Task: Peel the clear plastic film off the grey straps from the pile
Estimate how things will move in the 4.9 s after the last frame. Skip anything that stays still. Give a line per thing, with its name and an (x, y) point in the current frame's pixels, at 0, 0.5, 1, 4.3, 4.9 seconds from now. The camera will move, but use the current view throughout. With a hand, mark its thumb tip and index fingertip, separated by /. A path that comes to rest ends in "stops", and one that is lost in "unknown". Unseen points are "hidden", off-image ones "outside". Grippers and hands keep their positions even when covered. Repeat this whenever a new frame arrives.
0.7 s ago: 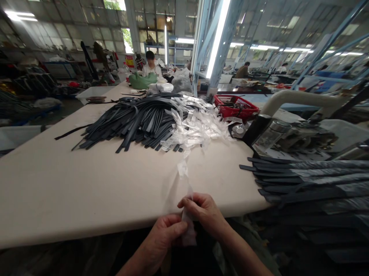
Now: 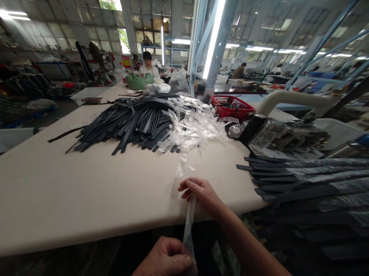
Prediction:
clear plastic film sleeve: (189, 219) (191, 219) (166, 215) hidden hidden
right hand: (184, 181)/(181, 187) (186, 162)/(182, 178) (183, 163)/(183, 162) (168, 153)/(165, 153) (169, 142)/(171, 148)

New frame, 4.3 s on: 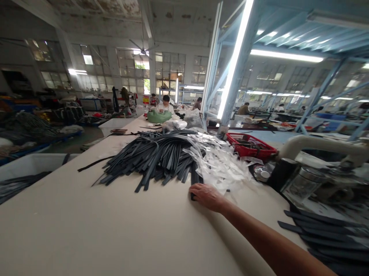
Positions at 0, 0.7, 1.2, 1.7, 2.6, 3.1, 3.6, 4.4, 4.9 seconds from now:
grey strap: (195, 179) (196, 179) (181, 227) (200, 254) (221, 262) outside outside outside outside
right hand: (193, 197)/(189, 195) (195, 185)/(196, 191) outside outside unknown

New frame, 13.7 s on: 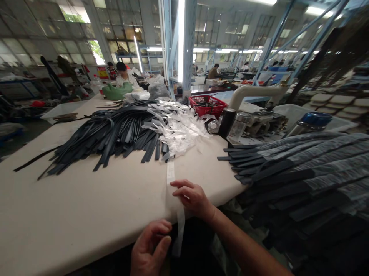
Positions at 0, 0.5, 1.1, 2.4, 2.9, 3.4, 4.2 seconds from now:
clear plastic film sleeve: (175, 196) (178, 203) (180, 207) hidden hidden outside outside
grey strap: hidden hidden hidden hidden hidden (108, 155) (79, 194)
right hand: (180, 193)/(174, 198) (181, 193)/(175, 197) (180, 192)/(174, 198) (183, 155)/(177, 156) (132, 152)/(124, 151) (105, 156)/(106, 153) (40, 240)/(54, 240)

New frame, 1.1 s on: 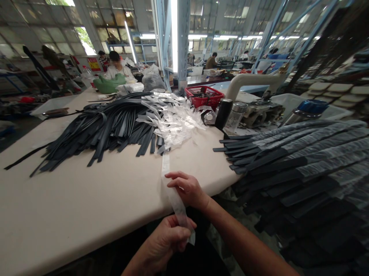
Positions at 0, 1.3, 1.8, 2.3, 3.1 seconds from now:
clear plastic film sleeve: (174, 198) hidden hidden outside outside
grey strap: hidden hidden hidden (101, 150) (69, 189)
right hand: (174, 184)/(169, 189) (178, 148)/(172, 148) (125, 145)/(118, 145) (98, 150)/(100, 148) (33, 235)/(48, 234)

